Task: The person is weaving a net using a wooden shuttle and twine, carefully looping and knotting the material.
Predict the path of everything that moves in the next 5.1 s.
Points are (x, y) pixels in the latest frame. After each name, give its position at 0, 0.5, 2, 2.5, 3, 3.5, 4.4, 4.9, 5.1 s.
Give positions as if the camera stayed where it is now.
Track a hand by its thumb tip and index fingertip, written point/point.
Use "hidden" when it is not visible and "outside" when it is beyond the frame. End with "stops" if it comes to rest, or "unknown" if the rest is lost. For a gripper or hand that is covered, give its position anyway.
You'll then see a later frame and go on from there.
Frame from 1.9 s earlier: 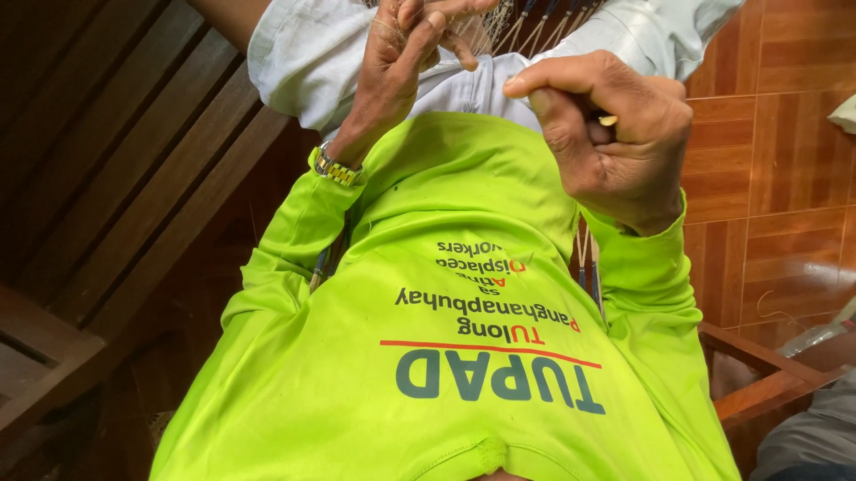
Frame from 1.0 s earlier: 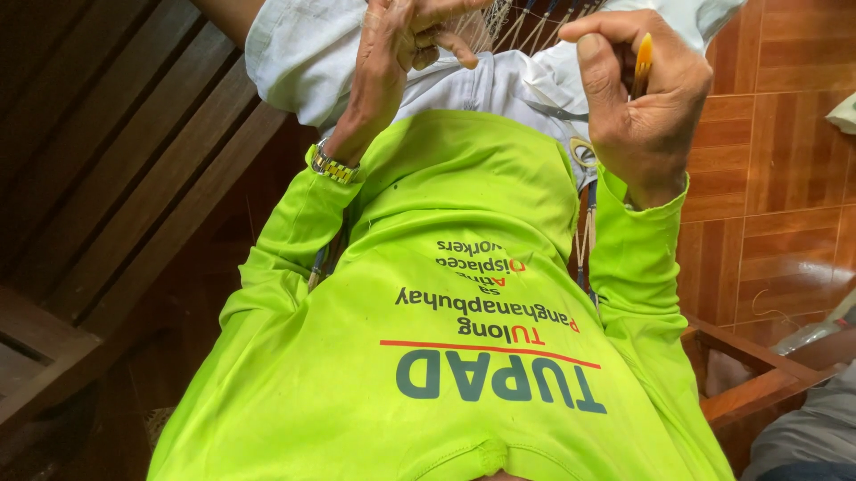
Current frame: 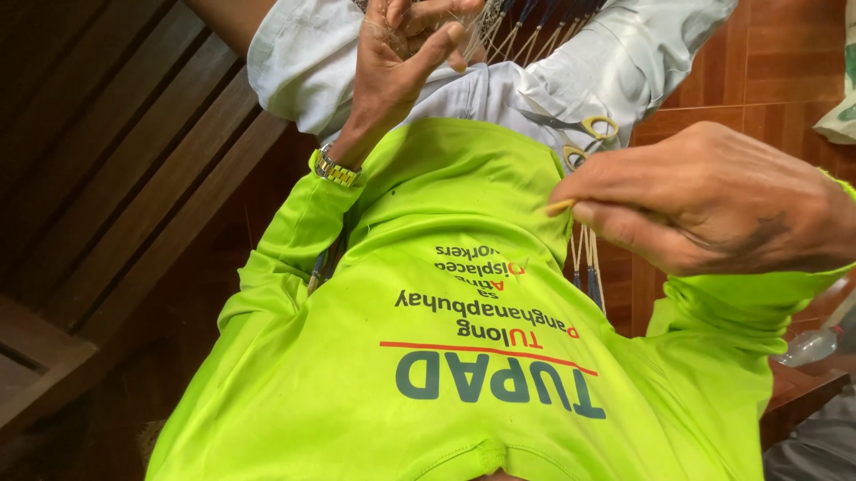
yellow wooden netting shuttle: (568, 204) (583, 93) (528, 50) outside outside (497, 16) (493, 12) outside outside
pale twine net: (448, 24) (453, 8) outside outside outside outside outside outside outside
left hand: (460, 30)/(405, 27) (463, 7)/(410, 14) outside/(418, 24) outside/(434, 22) outside/(436, 24) outside/(437, 33) outside/(448, 43) outside/(450, 50) (450, 10)/(456, 49)
right hand: (590, 219)/(551, 201) (584, 104)/(589, 89) (538, 55)/(549, 51) (495, 1)/outside (499, 6)/outside (514, 25)/(510, 27) (506, 22)/(510, 23) (510, 9)/(507, 7) (510, 8)/(509, 3)

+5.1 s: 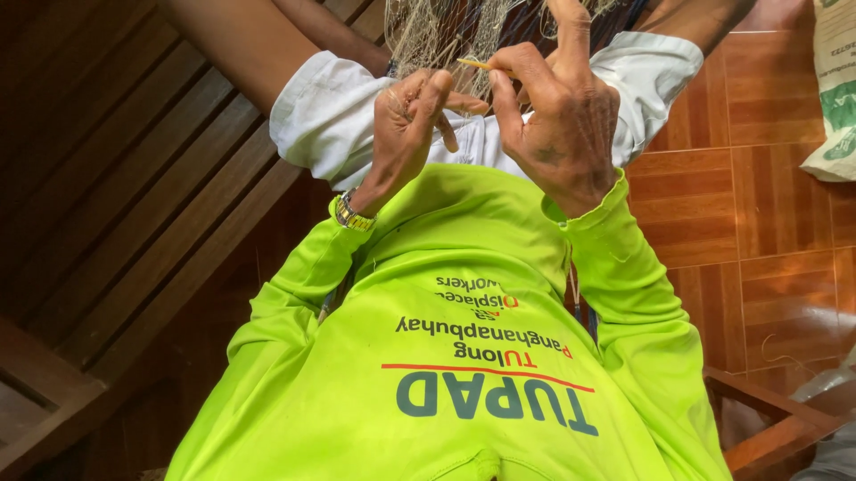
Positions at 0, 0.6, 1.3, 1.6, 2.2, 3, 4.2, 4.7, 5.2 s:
yellow wooden netting shuttle: (484, 65) (482, 78) (467, 100) (447, 202) (410, 262) (496, 130) (514, 103) (521, 135) (587, 113)
pale twine net: (441, 37) (441, 49) (443, 57) (445, 64) (444, 65) (444, 69) (456, 78) (464, 94) (459, 100)
left hand: (448, 77)/(454, 106) (444, 73)/(473, 114) (448, 93)/(457, 121) (434, 82)/(447, 122) (435, 99)/(425, 113) (434, 85)/(471, 92) (438, 86)/(483, 97) (435, 88)/(484, 98) (429, 85)/(481, 99)
right hand: (498, 74)/(497, 70) (497, 79)/(492, 80) (450, 95)/(448, 84) (428, 215)/(436, 221) (417, 265)/(405, 258) (498, 140)/(506, 93) (523, 91)/(515, 56) (558, 78)/(558, 63) (631, 106)/(623, 90)

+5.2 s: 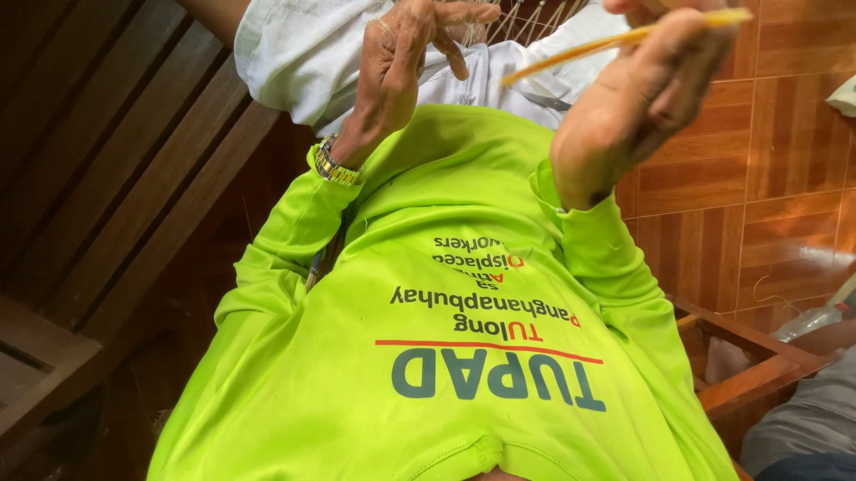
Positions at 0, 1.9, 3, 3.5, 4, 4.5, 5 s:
yellow wooden netting shuttle: (622, 40) hidden (444, 140) (421, 155) (408, 167) (409, 162) (416, 161)
left hand: (418, 4)/(484, 22) (415, 3)/(426, 61) (416, 6)/(456, 19) (402, 2)/(458, 10) (402, 10)/(429, 34) (432, 39)/(414, 51) (443, 40)/(401, 46)

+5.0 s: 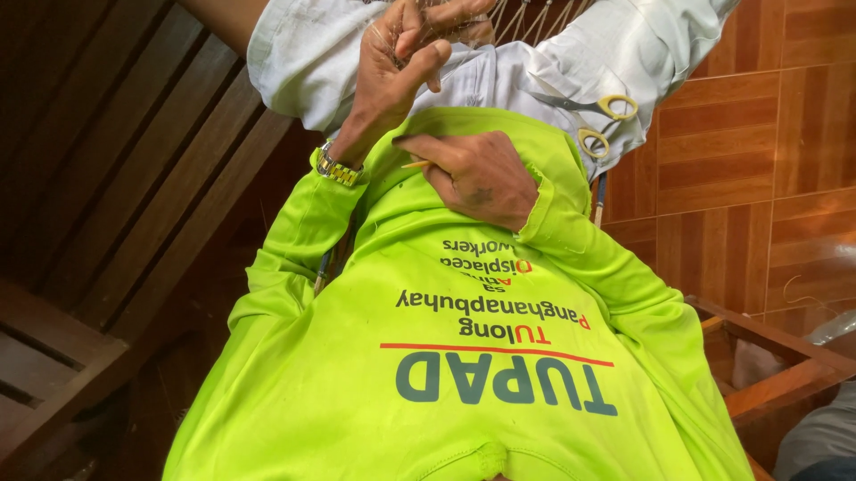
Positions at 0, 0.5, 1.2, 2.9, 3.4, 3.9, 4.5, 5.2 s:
yellow wooden netting shuttle: (423, 164) (428, 176) (499, 116) hidden hidden outside (460, 83) (538, 101)
pale twine net: (461, 24) (461, 26) (455, 26) (443, 8) (444, 15) outside (445, 2) (455, 26)
left hand: (447, 44)/(406, 51) (439, 23)/(402, 47) (424, 11)/(441, 43) outside/(438, 12) outside/(441, 16) outside/(447, 33) (425, 3)/(432, 37) (414, 5)/(472, 31)
right hand: (427, 164)/(400, 148) (411, 171)/(393, 144) (479, 117)/(485, 83) unknown

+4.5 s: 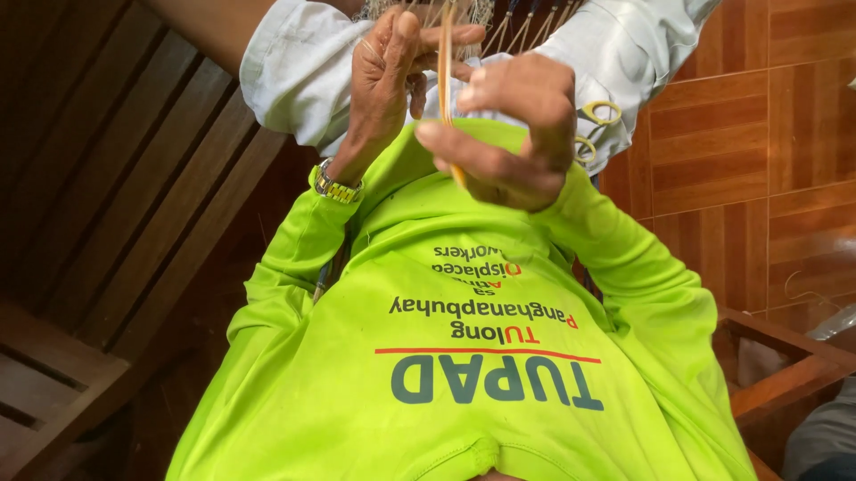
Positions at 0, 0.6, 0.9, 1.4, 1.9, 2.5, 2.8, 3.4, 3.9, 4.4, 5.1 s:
yellow wooden netting shuttle: (445, 94) (524, 108) (490, 134) (514, 97) (491, 86) (460, 53) (405, 127) (444, 73) (453, 61) (451, 60) (445, 60)
pale twine net: (431, 16) (441, 38) (447, 40) (439, 32) (435, 37) (426, 32) (433, 36) (427, 36) (428, 35) (430, 32) (431, 27)
left hand: (410, 18)/(420, 50) (401, 20)/(458, 42) (400, 25)/(457, 29) (385, 19)/(426, 31) (384, 21)/(428, 29) (382, 29)/(395, 9) (382, 24)/(395, 21) (382, 28)/(397, 32) (386, 30)/(399, 32) (385, 29)/(393, 46) (387, 28)/(394, 51)
right hand: (435, 119)/(430, 125) (488, 103)/(488, 55) (462, 117)/(448, 102) (484, 75)/(483, 48) (491, 89)/(466, 66) (484, 65)/(472, 53) (423, 132)/(410, 122) (459, 83)/(444, 71) (468, 70)/(453, 55) stops

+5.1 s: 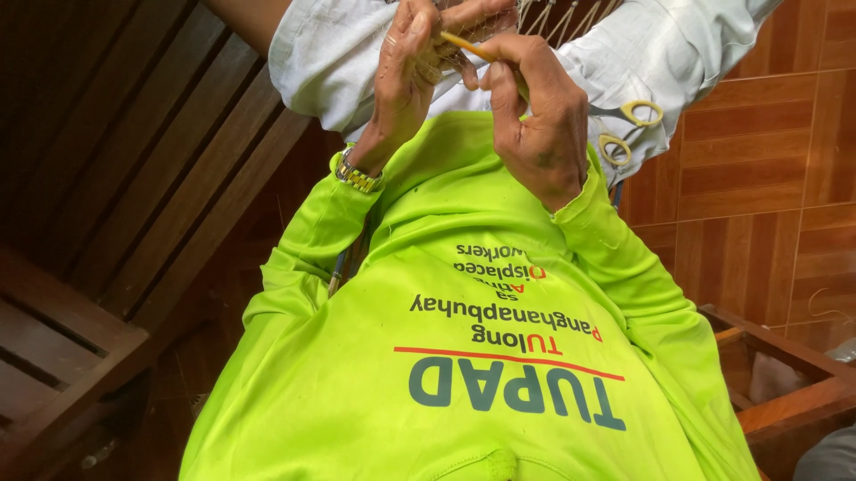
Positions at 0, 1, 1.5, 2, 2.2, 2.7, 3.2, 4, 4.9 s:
yellow wooden netting shuttle: (481, 53) (470, 54) (453, 75) (627, 101) (691, 48) (603, 30) (563, 65) (540, 66) (483, 97)
pale twine net: (468, 16) (473, 10) (479, 0) (470, 8) (469, 3) (463, 11) (458, 9) outside outside
left hand: (423, 16)/(427, 40) (435, 32)/(442, 47) (446, 41)/(453, 51) (424, 24)/(427, 40) (431, 24)/(426, 38) (428, 24)/(410, 35) (432, 20)/(409, 33) (458, 21)/(414, 30) outside/(424, 20)
right hand: (503, 63)/(486, 53) (492, 65)/(483, 35) (406, 80)/(417, 68) (624, 104)/(622, 86) (727, 40)/(713, 32) (593, 26)/(571, 16) (555, 75)/(527, 73) (529, 74)/(502, 55) (500, 104)/(492, 86)

